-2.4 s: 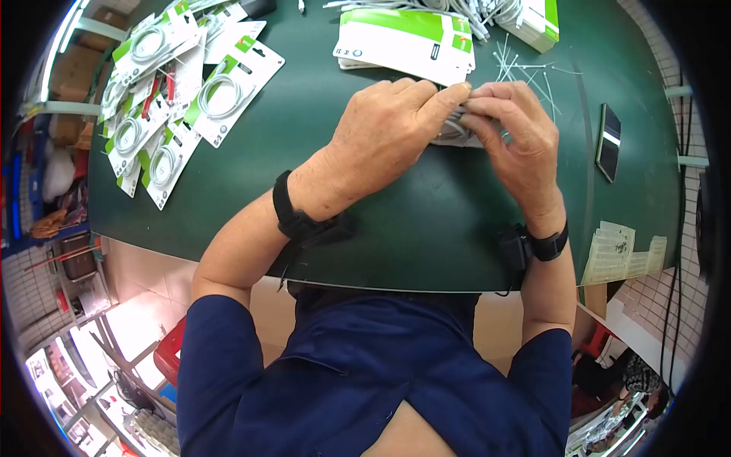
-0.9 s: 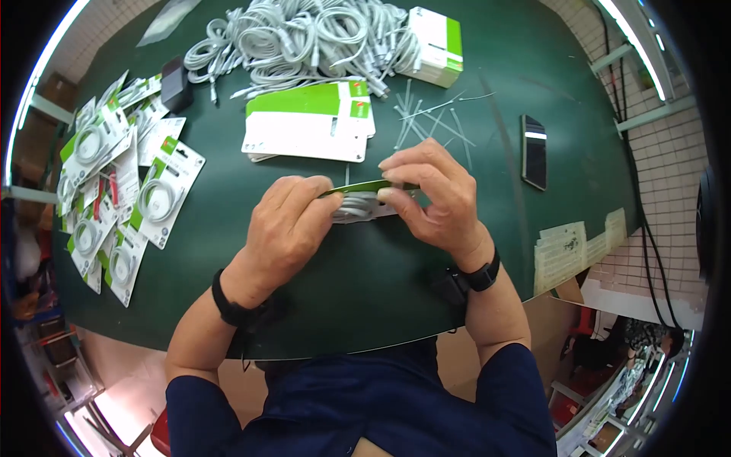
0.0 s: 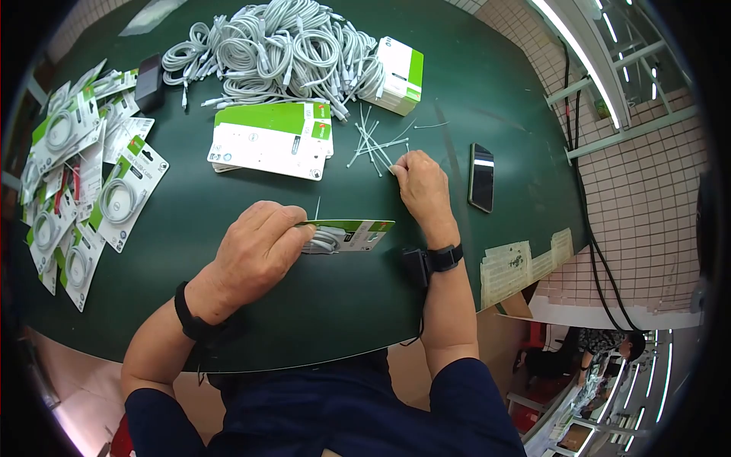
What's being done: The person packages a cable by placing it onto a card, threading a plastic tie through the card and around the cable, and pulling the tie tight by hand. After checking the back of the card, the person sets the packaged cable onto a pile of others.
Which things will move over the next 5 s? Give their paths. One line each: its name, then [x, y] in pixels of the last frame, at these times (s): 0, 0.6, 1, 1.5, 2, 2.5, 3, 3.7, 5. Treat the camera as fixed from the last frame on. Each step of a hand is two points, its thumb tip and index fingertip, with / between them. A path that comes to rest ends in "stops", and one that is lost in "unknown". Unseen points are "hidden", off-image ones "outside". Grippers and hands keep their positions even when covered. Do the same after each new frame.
green and white card with coiled cable: [333, 235] [334, 234] [335, 235] [343, 243] [348, 257] stops
white zip tie: [378, 153] [362, 154] [376, 160] [365, 174] [365, 170] [363, 175] [374, 194] [341, 206] [334, 217]
left hand: [298, 240]/[306, 230] [296, 237]/[308, 229] [296, 235]/[309, 230] [306, 242]/[316, 237] [312, 257]/[322, 248] stops
right hand: [395, 168]/[404, 166] [382, 168]/[390, 167] [389, 177]/[392, 173] [394, 178]/[394, 174] [377, 184]/[369, 181] [371, 192]/[363, 180] [385, 160]/[385, 165] [346, 183]/[347, 188] [335, 194]/[337, 198]

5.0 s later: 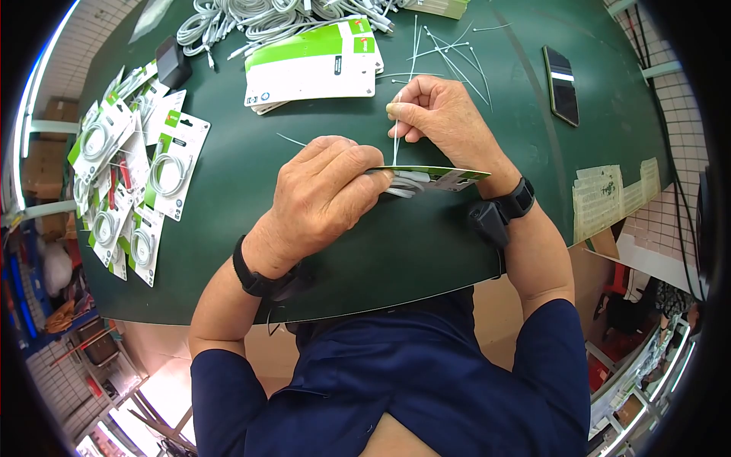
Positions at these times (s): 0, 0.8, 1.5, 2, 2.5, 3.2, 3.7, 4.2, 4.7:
green and white card with coiled cable: [411, 179] [410, 176] [410, 187] [379, 176] [372, 181] [375, 183] [376, 185] stops
white zip tie: [396, 135] [391, 195] [403, 188] [365, 127] [366, 144] [367, 135] [367, 136] [371, 133] [369, 115]
left hand: [372, 182]/[379, 176] [372, 178]/[373, 178] [372, 182]/[373, 181] [355, 163]/[356, 149] [350, 165]/[351, 152] [352, 163]/[353, 151] [354, 164]/[355, 154] [359, 169]/[359, 162] [359, 170]/[357, 162]
right hand: [391, 107]/[395, 112] [393, 144]/[392, 144] [383, 157]/[376, 154] [391, 136]/[384, 115] [378, 163]/[362, 137] [370, 136]/[370, 130] [366, 122]/[368, 119] [369, 116]/[374, 112] [364, 126]/[367, 114]

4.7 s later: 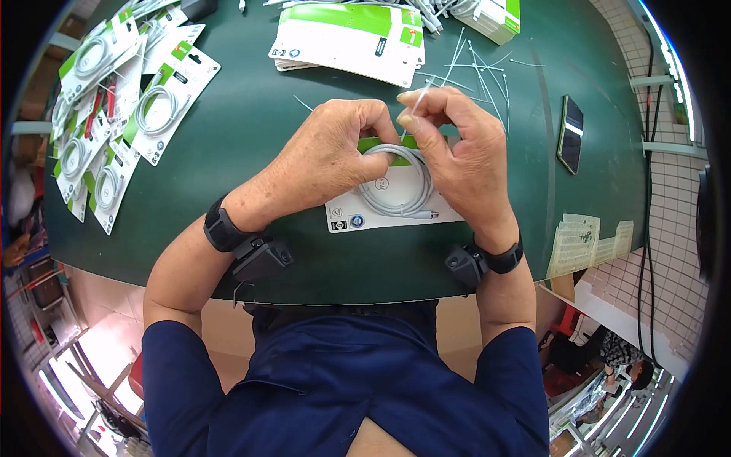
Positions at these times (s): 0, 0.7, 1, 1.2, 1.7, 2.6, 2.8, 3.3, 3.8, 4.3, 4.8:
green and white card with coiled cable: [397, 183] [391, 176] [393, 169] [389, 165] [385, 165] [383, 171] [384, 168] [383, 170] [397, 166] [416, 165] [417, 175]
white zip tie: [416, 106] [409, 180] [406, 142] [410, 136] [405, 139] [398, 136] [397, 133] [392, 135] [387, 136] [382, 139] [396, 146]
left hand: [381, 158]/[381, 149] [377, 146]/[390, 135] [371, 140]/[386, 129] [368, 134]/[382, 124] [361, 136]/[376, 127] [370, 139]/[376, 131] [370, 135]/[378, 126] [367, 139]/[373, 130] [366, 139]/[380, 131] [371, 139]/[392, 123] [373, 151]/[395, 134]
right hand: [407, 115]/[413, 105] [417, 175]/[397, 162] [412, 165]/[409, 151] [407, 153]/[414, 151] [404, 157]/[411, 159] [402, 159]/[381, 152] [402, 157]/[383, 151] [400, 153]/[384, 150] [483, 107]/[490, 88] [464, 144]/[413, 124] [469, 150]/[404, 127]

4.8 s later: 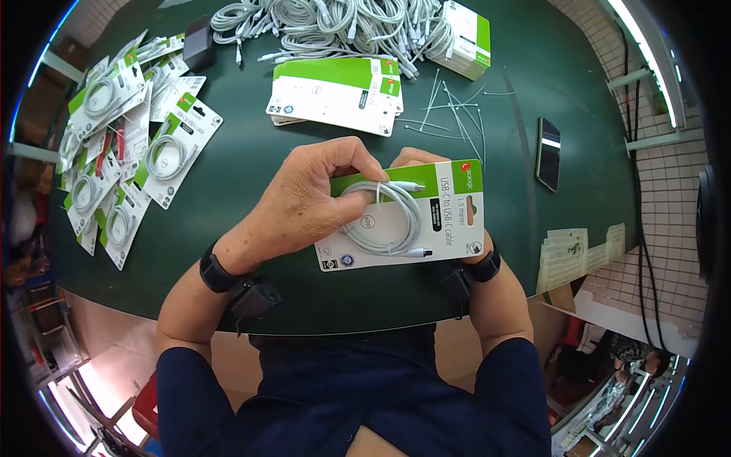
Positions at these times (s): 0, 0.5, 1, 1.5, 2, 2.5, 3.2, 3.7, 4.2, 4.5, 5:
green and white card with coiled cable: [396, 216] [395, 229] [396, 239] [399, 239] [382, 135] [407, 145] [404, 144] [396, 149] [376, 157] stops
white zip tie: [378, 193] [391, 177] [393, 187] [390, 188] hidden hidden hidden hidden hidden hidden hidden
left hand: [359, 199]/[376, 183] [364, 214]/[384, 197] [368, 231]/[393, 215] [374, 238]/[396, 217] [351, 153]/[343, 109] [380, 187]/[379, 131] [371, 176]/[363, 134] [369, 167]/[389, 133] [378, 160]/[391, 141] [384, 165]/[396, 147] [377, 163]/[389, 144]
right hand: [436, 192]/[385, 174] [388, 180]/[391, 171] [407, 178]/[399, 173] [412, 177]/[404, 176] [427, 151]/[415, 124] [428, 166]/[408, 134] [417, 177]/[405, 141] [399, 166]/[392, 142] [376, 180]/[384, 144] [383, 173]/[388, 140] [378, 172]/[382, 140]

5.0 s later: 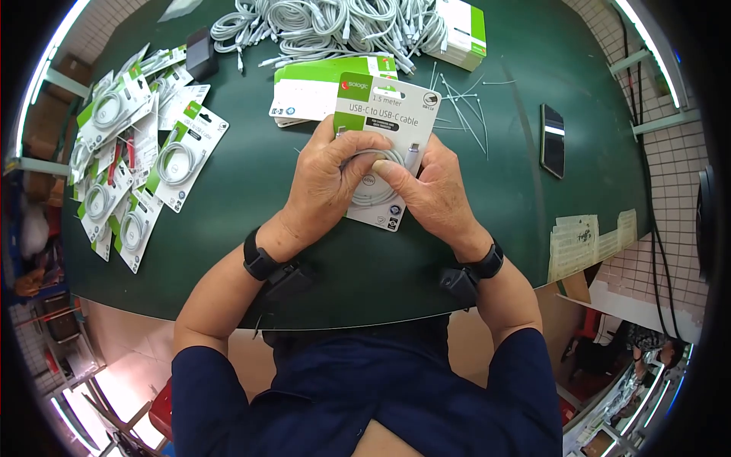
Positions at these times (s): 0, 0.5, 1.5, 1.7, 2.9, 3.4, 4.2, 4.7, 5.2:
green and white card with coiled cable: [379, 152] [408, 120] [376, 163] [376, 166] [265, 78] [323, 104] [342, 121] [341, 129] [343, 129]
white zip tie: hidden hidden hidden hidden [378, 137] [432, 115] [439, 132] [443, 145] [419, 195]
left hand: [376, 157]/[386, 137] [378, 166]/[366, 120] [373, 159]/[341, 86] [368, 161]/[366, 131] [262, 94]/[252, 66] [340, 136]/[319, 96] [362, 162]/[346, 141] [360, 163]/[344, 149] [360, 168]/[338, 152]
right hand: [376, 165]/[380, 134] [426, 127]/[421, 102] [400, 166]/[407, 116] [401, 161]/[407, 112] [385, 157]/[383, 146] [439, 129]/[426, 112] [439, 142]/[434, 139] [459, 135]/[451, 128] [420, 201]/[417, 190]

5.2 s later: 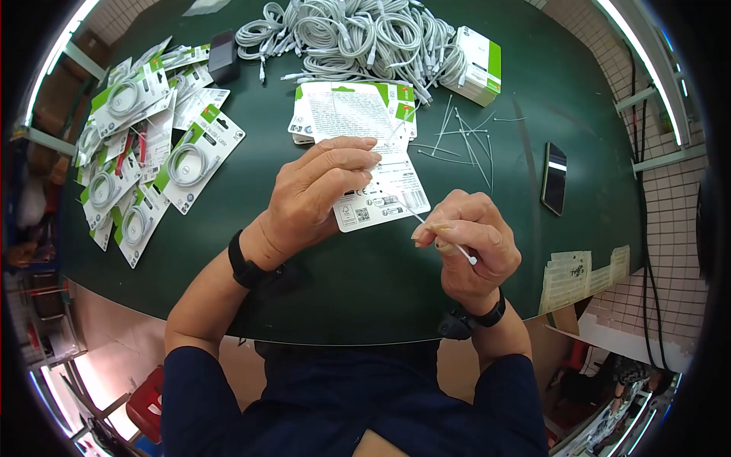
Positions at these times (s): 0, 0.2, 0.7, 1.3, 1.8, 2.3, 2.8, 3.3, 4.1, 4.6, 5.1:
green and white card with coiled cable: [365, 158] [363, 157] [360, 157] [359, 174] [412, 264] [383, 207] [396, 218] [400, 214] [395, 209] stops
white zip tie: hidden hidden hidden [367, 128] [364, 174] hidden hidden hidden hidden hidden hidden
white zip tie: [434, 231] [424, 228] [427, 224] [418, 214] [455, 235] [410, 196] [409, 202] [409, 200] [400, 211] [394, 219] [402, 225]
left hand: [377, 196]/[360, 180] [375, 195]/[359, 183] [375, 196]/[362, 183] [381, 211]/[384, 197] [413, 254]/[423, 243] [355, 153]/[375, 146] [387, 192]/[396, 170] [395, 212]/[397, 175] [389, 196]/[387, 162] [384, 186]/[380, 151] [385, 190]/[383, 157]
right hand: [434, 236]/[434, 226] [421, 240]/[425, 226] [422, 229]/[423, 218] [410, 218]/[413, 207] [440, 259]/[437, 239] [414, 205]/[414, 200] [406, 209]/[403, 208] [412, 200]/[414, 201] [405, 221]/[408, 223] [384, 242]/[405, 247] [388, 241]/[412, 241]

